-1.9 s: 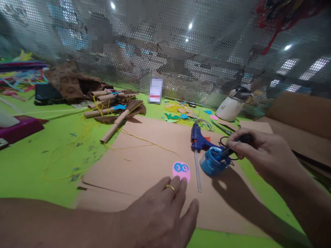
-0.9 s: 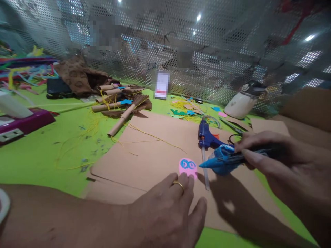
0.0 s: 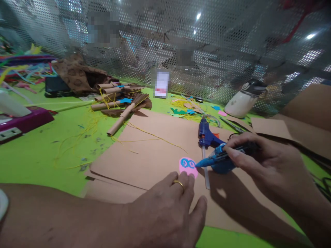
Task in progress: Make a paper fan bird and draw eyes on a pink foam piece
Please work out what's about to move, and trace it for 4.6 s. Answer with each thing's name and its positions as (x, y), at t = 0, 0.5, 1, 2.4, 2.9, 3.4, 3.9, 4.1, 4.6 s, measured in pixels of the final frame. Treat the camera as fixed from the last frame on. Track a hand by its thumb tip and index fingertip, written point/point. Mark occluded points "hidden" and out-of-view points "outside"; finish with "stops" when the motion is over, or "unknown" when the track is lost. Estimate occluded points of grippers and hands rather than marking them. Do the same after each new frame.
black marker pen with blue paint-covered tip: (228, 156) (226, 154) (274, 139) (239, 156) (225, 158) (227, 155) stops
left hand: (196, 221)/(203, 196) (196, 220)/(203, 196) (189, 222)/(203, 199) (196, 221)/(203, 196) (194, 218)/(203, 195) (196, 223)/(204, 197) (195, 220)/(203, 196) stops
right hand: (228, 150)/(227, 152) (225, 148)/(227, 150) (271, 131)/(272, 132) (238, 150)/(238, 149) (225, 153)/(225, 154) (227, 150)/(227, 150) (228, 152)/(228, 152) (229, 155)/(228, 156) (230, 155)/(230, 156)

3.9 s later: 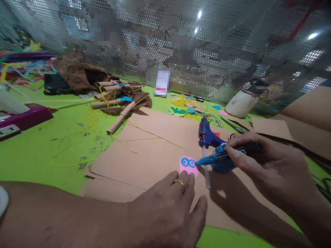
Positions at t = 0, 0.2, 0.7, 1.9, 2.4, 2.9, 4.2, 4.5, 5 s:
black marker pen with blue paint-covered tip: (228, 155) (228, 157) (230, 157) (230, 164) (229, 164) (230, 160) (224, 157) (235, 153) (227, 153)
right hand: (229, 151)/(229, 151) (230, 154)/(229, 155) (232, 155)/(231, 155) (234, 163)/(231, 163) (231, 162)/(229, 164) (230, 159)/(230, 161) (226, 153)/(226, 154) (236, 146)/(238, 150) (229, 149)/(229, 150)

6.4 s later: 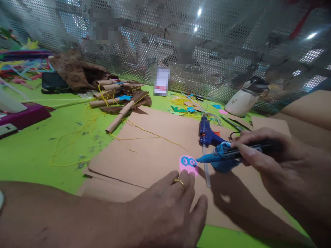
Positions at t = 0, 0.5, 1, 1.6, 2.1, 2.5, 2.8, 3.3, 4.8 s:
black marker pen with blue paint-covered tip: (237, 152) (240, 145) (221, 151) (218, 154) (221, 152) (220, 154) (220, 153) (221, 153) hidden
left hand: (197, 220)/(205, 195) (195, 218)/(203, 195) (194, 215)/(203, 195) (194, 215)/(201, 197) (194, 213)/(202, 195) (194, 214)/(203, 195) (195, 213)/(203, 194) (195, 214)/(202, 194) outside/(204, 197)
right hand: (239, 146)/(240, 149) (243, 138)/(244, 143) (224, 153)/(221, 147) (221, 155)/(218, 151) (223, 154)/(221, 149) stops

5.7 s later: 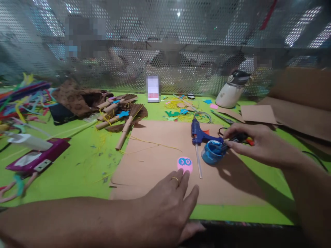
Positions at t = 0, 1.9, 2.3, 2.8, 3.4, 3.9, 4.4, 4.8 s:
black marker pen with blue paint-covered tip: (233, 141) (248, 126) (228, 143) (208, 160) (204, 161) (203, 163) (206, 159) (206, 160)
left hand: (203, 229)/(197, 188) (200, 222)/(194, 187) (199, 230)/(197, 187) (198, 216)/(196, 188) (195, 212)/(195, 188) (198, 214)/(196, 188) (198, 213)/(195, 188) (198, 216)/(196, 188)
right hand: (226, 143)/(224, 141) (253, 115)/(250, 121) (225, 139)/(227, 140) (209, 161)/(206, 164) (206, 163)/(203, 166) (206, 164)/(201, 162) stops

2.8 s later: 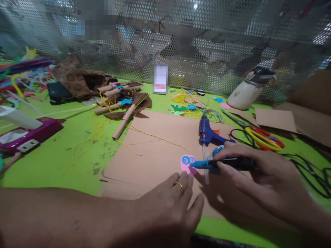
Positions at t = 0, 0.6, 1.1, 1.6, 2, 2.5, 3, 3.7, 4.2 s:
black marker pen with blue paint-covered tip: (223, 164) (218, 164) (217, 167) (220, 163) stops
left hand: (200, 230)/(200, 194) (198, 224)/(198, 194) (201, 227)/(200, 194) (202, 226)/(199, 194) (201, 230)/(200, 194) (202, 227)/(200, 193) (201, 228)/(200, 193) (198, 221)/(200, 193) (198, 224)/(199, 193)
right hand: (224, 166)/(222, 169) (219, 168)/(217, 171) (219, 168)/(214, 166) (221, 164)/(219, 164) (220, 167)/(217, 166) (223, 166)/(217, 164) (223, 164)/(218, 163) (222, 167)/(218, 170) (222, 165)/(218, 168)

